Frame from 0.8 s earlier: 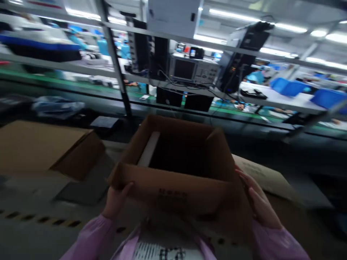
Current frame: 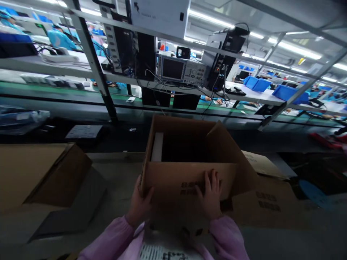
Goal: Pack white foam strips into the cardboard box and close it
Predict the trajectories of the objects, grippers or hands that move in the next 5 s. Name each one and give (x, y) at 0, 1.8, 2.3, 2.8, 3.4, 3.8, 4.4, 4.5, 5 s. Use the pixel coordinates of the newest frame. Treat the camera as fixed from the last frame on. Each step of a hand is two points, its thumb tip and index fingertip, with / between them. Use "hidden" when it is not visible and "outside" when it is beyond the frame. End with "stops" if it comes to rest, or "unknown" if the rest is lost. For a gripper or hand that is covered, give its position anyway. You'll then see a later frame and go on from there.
open brown cardboard box: (191, 173) (198, 168) (192, 179) (193, 180) (191, 179) (192, 183) (193, 181) (194, 181) (197, 176)
white foam strip: (157, 148) hidden hidden hidden (202, 172) (201, 174) (200, 173) stops
left hand: (152, 186)/(145, 177) (149, 203)/(154, 177) (148, 205)/(152, 174) (143, 188)/(150, 171) (155, 188)/(155, 170) (166, 194)/(163, 174) (173, 184)/(169, 167) (178, 178)/(175, 160) (179, 179)/(178, 161)
right hand: (197, 185)/(205, 173) (164, 134)/(167, 128) unknown

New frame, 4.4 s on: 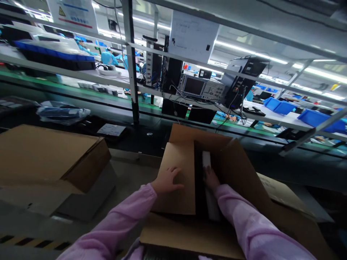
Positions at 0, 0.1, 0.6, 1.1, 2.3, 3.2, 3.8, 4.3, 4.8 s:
open brown cardboard box: (202, 191) (203, 192) (206, 187) (203, 183) (202, 186) (203, 187) (194, 177) (184, 179) (186, 188)
white foam strip: hidden hidden hidden hidden (179, 175) (192, 181) (185, 178) stops
left hand: (182, 189)/(181, 172) (187, 185)/(186, 167) (188, 186)/(189, 169) (198, 184)/(198, 169) (168, 184)/(168, 165) (180, 162)/(185, 156) (185, 135)/(191, 132) (169, 132)/(170, 123) (174, 134)/(172, 126)
right hand: (205, 177)/(204, 168) (204, 176)/(203, 169) (233, 165)/(236, 154) (248, 215)/(255, 193) (246, 212)/(251, 199) (250, 207)/(249, 196) (243, 221)/(229, 191) (212, 195)/(205, 178) (191, 221)/(187, 191)

